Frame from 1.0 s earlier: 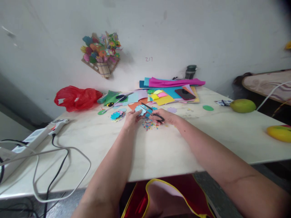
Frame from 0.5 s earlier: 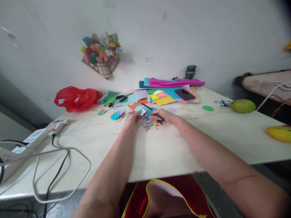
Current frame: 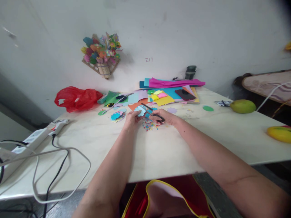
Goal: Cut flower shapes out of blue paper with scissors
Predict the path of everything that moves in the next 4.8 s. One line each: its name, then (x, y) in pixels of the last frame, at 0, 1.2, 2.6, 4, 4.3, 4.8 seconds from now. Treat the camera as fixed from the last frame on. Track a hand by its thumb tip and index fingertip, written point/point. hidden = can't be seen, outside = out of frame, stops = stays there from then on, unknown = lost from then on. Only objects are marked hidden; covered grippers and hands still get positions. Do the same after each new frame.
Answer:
left hand: (141, 111)/(140, 109) (145, 111)/(142, 112) (146, 110)/(144, 114) (144, 112)/(142, 114) (144, 113)/(142, 114) (146, 115)/(144, 118)

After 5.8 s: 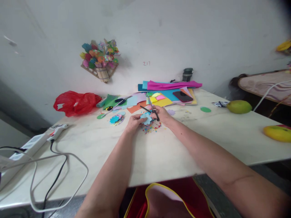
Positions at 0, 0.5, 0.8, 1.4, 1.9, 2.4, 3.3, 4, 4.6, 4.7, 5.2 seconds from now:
blue paper with pale blue flower template: (146, 119) (141, 114) (140, 114) (141, 114) (141, 114) (141, 114) (140, 114) (146, 119) (142, 114) (140, 113) (138, 112)
left hand: (148, 118)/(146, 119) (142, 113)/(140, 114) (140, 113)/(138, 113) (142, 114)/(140, 112) (142, 113)/(141, 112) (142, 113)/(141, 113) (141, 114)/(139, 113) (147, 119)/(147, 118) (142, 115)/(141, 115) (140, 113)/(138, 114) (138, 112)/(135, 113)
right hand: (148, 116)/(150, 110) (145, 117)/(148, 117) (144, 118)/(148, 121) (144, 118)/(148, 120) (144, 118)/(148, 120) (144, 118)/(148, 120) (144, 120)/(148, 120) (147, 118)/(149, 111) (146, 118)/(148, 114) (145, 118)/(147, 116) (143, 119)/(148, 122)

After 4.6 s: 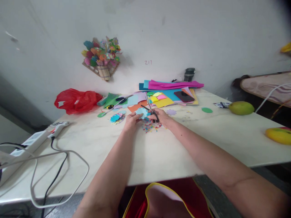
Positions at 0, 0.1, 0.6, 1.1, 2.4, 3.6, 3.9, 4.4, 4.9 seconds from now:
left hand: (143, 114)/(142, 114) (141, 113)/(139, 113) (139, 111)/(136, 112) (141, 111)/(138, 112) stops
right hand: (147, 117)/(149, 113) (146, 117)/(148, 115) (144, 118)/(148, 121) stops

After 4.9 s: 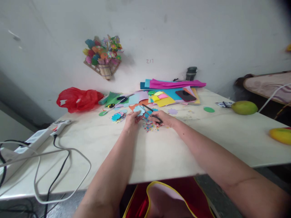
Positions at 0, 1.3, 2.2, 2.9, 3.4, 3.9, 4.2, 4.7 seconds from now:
blue paper with pale blue flower template: (142, 111) (142, 112) (143, 113) (145, 112) (145, 112) (144, 113) (145, 115) (148, 117)
left hand: (141, 111)/(140, 110) (142, 112)/(141, 111) (143, 112)/(142, 112) (144, 112)/(142, 111) (144, 112)/(142, 111) (143, 113)/(141, 114) (146, 115)/(144, 116) (150, 119)/(148, 119)
right hand: (147, 120)/(151, 120) (147, 121)/(151, 120) (146, 119)/(150, 119) (145, 118)/(149, 119) (144, 118)/(149, 119) (144, 120)/(149, 119) (146, 116)/(150, 114) (149, 117)/(150, 111)

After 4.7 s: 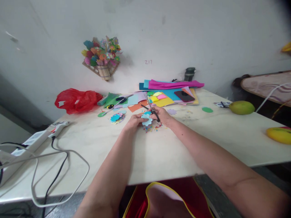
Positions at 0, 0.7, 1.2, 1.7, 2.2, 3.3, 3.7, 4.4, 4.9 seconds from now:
blue paper with pale blue flower template: (147, 118) (140, 111) stops
left hand: (149, 120)/(147, 119) (140, 111)/(138, 112) stops
right hand: (148, 118)/(149, 112) (145, 118)/(148, 118) (146, 120)/(150, 120) stops

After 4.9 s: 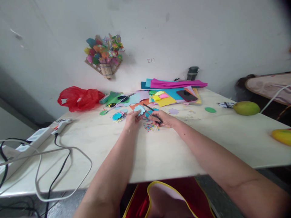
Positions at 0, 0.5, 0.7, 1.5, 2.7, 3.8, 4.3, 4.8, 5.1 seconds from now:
blue paper with pale blue flower template: (142, 111) (144, 112) (144, 112) (144, 112) (144, 112) (148, 115) stops
left hand: (140, 111)/(139, 110) (141, 111)/(140, 109) (141, 112)/(141, 110) (144, 112)/(140, 114) (143, 112)/(140, 114) (149, 115)/(144, 118) (150, 114)/(146, 117) (150, 115)/(149, 117) (151, 117)/(149, 117)
right hand: (147, 120)/(151, 119) (149, 120)/(153, 119) (149, 120)/(153, 119) (147, 119)/(151, 118) (146, 119)/(151, 118) (151, 113)/(154, 109) (153, 114)/(153, 109) (153, 113)/(154, 108) (153, 115)/(153, 109)

